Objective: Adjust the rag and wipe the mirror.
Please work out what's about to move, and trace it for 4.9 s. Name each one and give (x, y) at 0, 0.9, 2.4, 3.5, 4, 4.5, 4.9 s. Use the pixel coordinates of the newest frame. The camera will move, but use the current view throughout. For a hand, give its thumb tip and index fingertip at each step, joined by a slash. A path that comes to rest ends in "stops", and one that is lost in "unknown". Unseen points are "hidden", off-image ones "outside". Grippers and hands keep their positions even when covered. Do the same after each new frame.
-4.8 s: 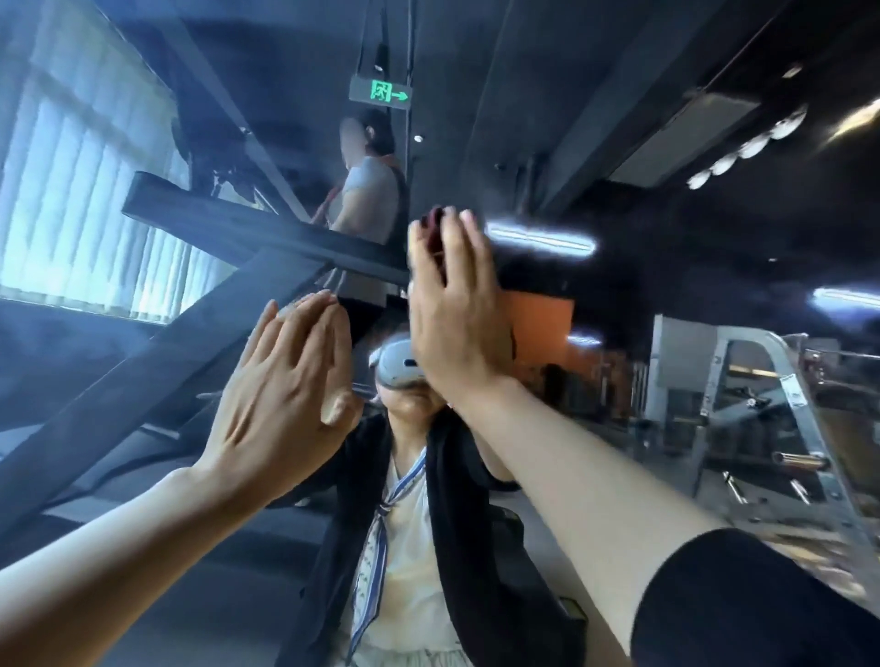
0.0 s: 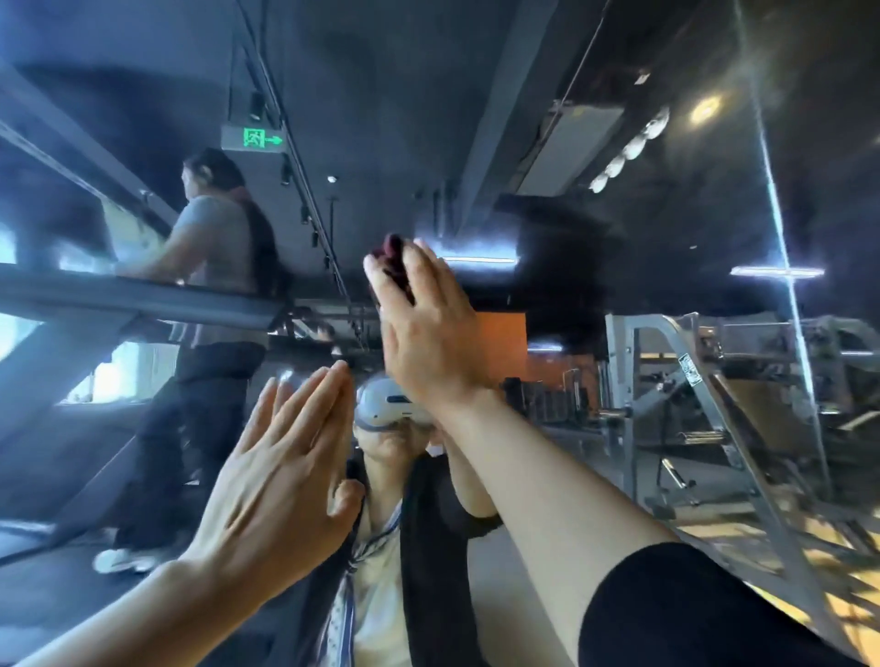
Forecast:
dark red rag: (396, 264) (339, 399) (602, 548) outside outside (550, 631) (230, 607)
left hand: (355, 480)/(346, 379) (333, 623)/(308, 507) outside/(282, 648) outside outside outside outside/(148, 578)
right hand: (394, 303)/(376, 264) (354, 435)/(335, 396) (585, 565)/(590, 512) outside outside (523, 657)/(525, 595) (255, 616)/(205, 588)

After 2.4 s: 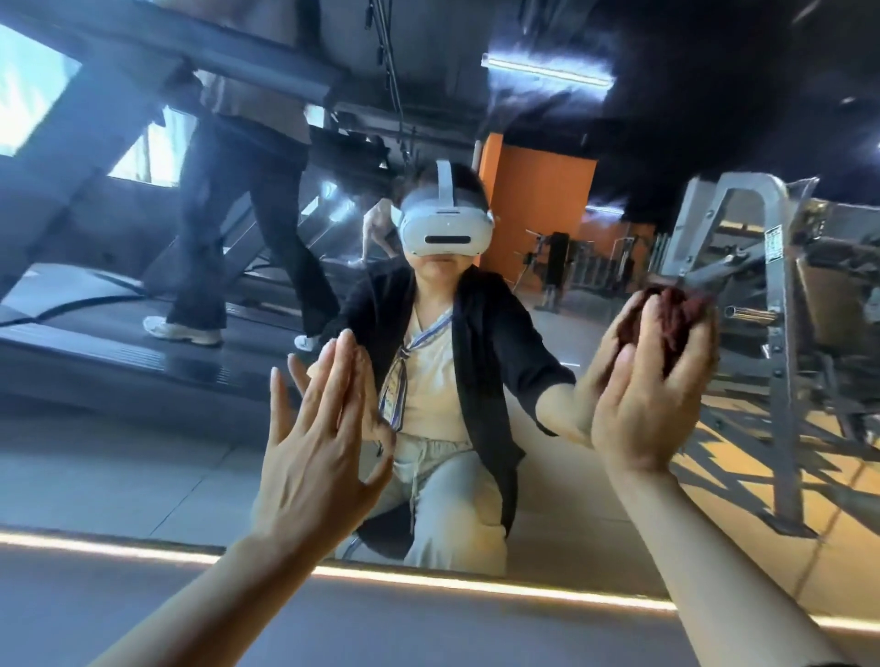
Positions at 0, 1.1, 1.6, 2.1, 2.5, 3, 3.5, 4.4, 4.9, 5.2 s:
dark red rag: (665, 327) (587, 462) (340, 493) (590, 383) (317, 304) (203, 272) (57, 69) (784, 19) outside outside
left hand: (392, 441)/(358, 346) (347, 536)/(342, 424) (289, 611)/(298, 483) (374, 506)/(373, 411) (258, 354)/(246, 266) (183, 325)/(133, 241) (119, 318)/(43, 235) (605, 234)/(607, 138) (646, 158)/(610, 38) (752, 82)/outside
right hand: (643, 338)/(664, 296) (547, 478)/(576, 435) (340, 522)/(311, 480) (560, 397)/(575, 354) (338, 316)/(295, 284) (220, 286)/(187, 268) (82, 129)/(41, 67) (760, 57)/(756, 9) outside outside

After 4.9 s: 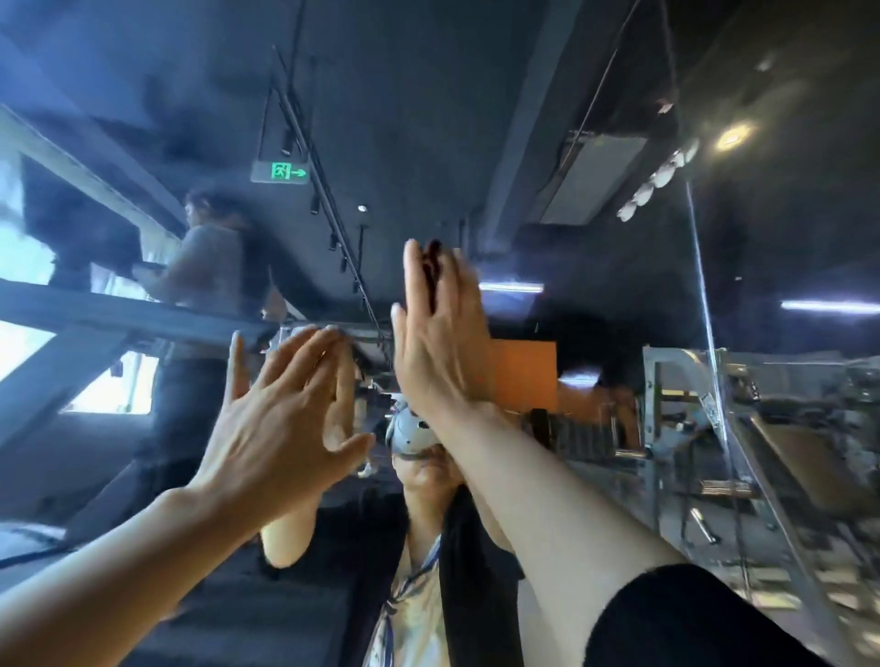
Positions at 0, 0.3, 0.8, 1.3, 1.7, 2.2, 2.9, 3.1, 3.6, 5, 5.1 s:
dark red rag: (433, 271) (424, 206) (702, 202) (391, 159) (633, 148) (666, 393) (566, 549) (630, 311) (460, 655) outside (482, 559)
left hand: (378, 440)/(345, 345) (449, 371)/(414, 286) (484, 355)/(463, 281) (430, 313)/(402, 241) (540, 331)/(524, 274) (651, 459)/(610, 367) (592, 613)/(516, 494) (551, 627)/(507, 499) outside/(399, 611) outside outside
right hand: (405, 300)/(420, 244) (423, 246)/(412, 210) (666, 215)/(690, 185) (389, 190)/(372, 158) (616, 162)/(612, 131) (672, 428)/(646, 386) (609, 562)/(551, 547) (626, 344)/(611, 305) outside/(449, 661) outside (515, 582)/(466, 557)

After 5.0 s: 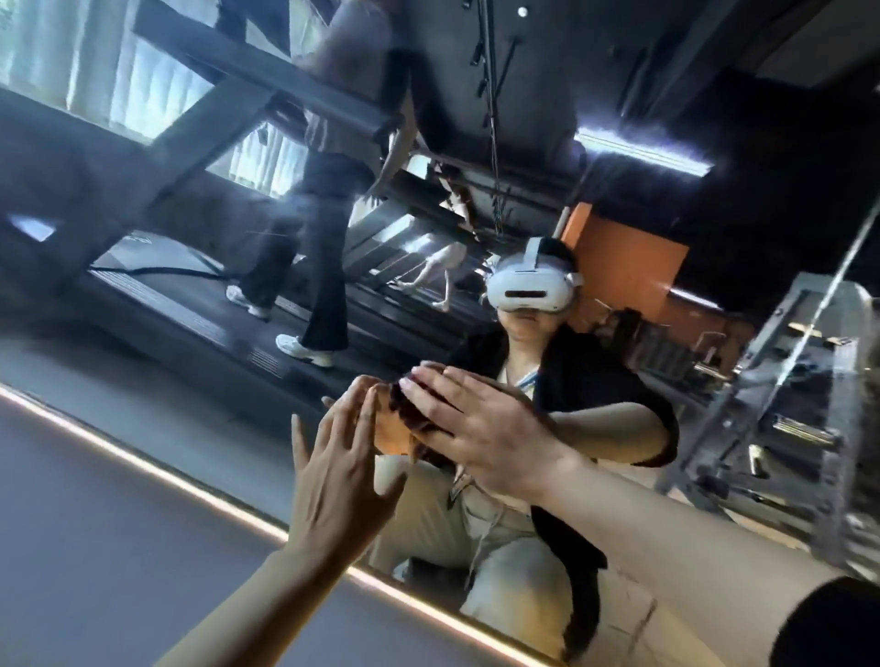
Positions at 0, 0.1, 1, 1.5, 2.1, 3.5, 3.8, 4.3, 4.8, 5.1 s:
dark red rag: (414, 406) (523, 311) (636, 497) (630, 504) (459, 448) (261, 502) (302, 321) (261, 288) (299, 485) (510, 595)
left hand: (408, 476)/(373, 388) (438, 480)/(408, 385) (509, 659)/(510, 530) outside/(441, 562) (378, 598)/(343, 508) (220, 549)/(197, 484) (203, 544)/(192, 474) (180, 521)/(165, 462) (249, 533)/(256, 479) (442, 654)/(422, 560)
right hand: (448, 425)/(409, 401) (544, 338)/(510, 305) (630, 523)/(622, 481) (619, 527)/(626, 485) (456, 474)/(448, 434) (274, 521)/(247, 498) (298, 351)/(292, 314) (260, 324)/(248, 287) (293, 506)/(278, 483) (513, 626)/(483, 589)

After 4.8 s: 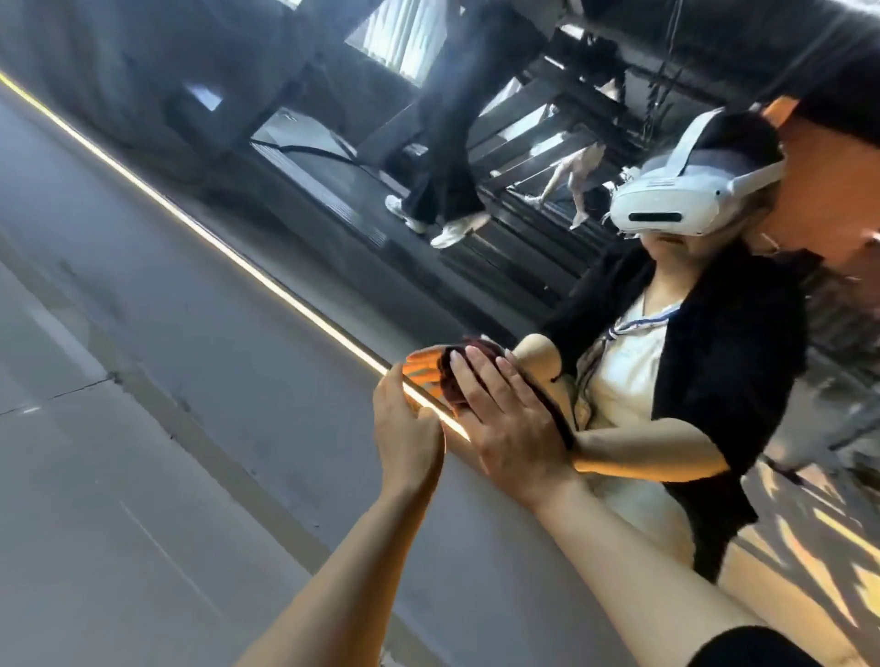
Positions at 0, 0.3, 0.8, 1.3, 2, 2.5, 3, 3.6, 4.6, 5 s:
dark red rag: (474, 374) (700, 544) outside outside outside hidden outside hidden hidden hidden
left hand: (421, 409)/(432, 359) (604, 574)/(599, 481) outside outside outside outside outside unknown
right hand: (470, 394)/(451, 367) (696, 575)/(668, 530) outside outside outside outside outside unknown

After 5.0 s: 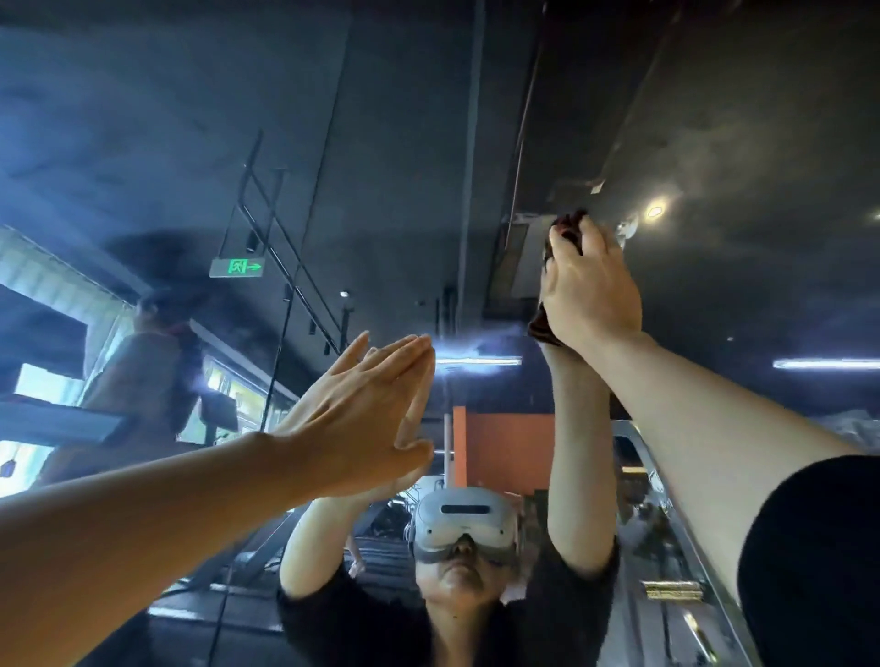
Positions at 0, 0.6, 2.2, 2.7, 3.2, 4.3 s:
dark red rag: (568, 239) (479, 302) (504, 449) (702, 534) (376, 640) outside
left hand: (438, 438)/(438, 330) (349, 534)/(320, 387) outside/(394, 496) outside/(379, 563) outside outside
right hand: (556, 261)/(556, 232) (455, 338)/(468, 307) (523, 501)/(504, 446) (669, 581)/(685, 519) outside/(373, 639) outside

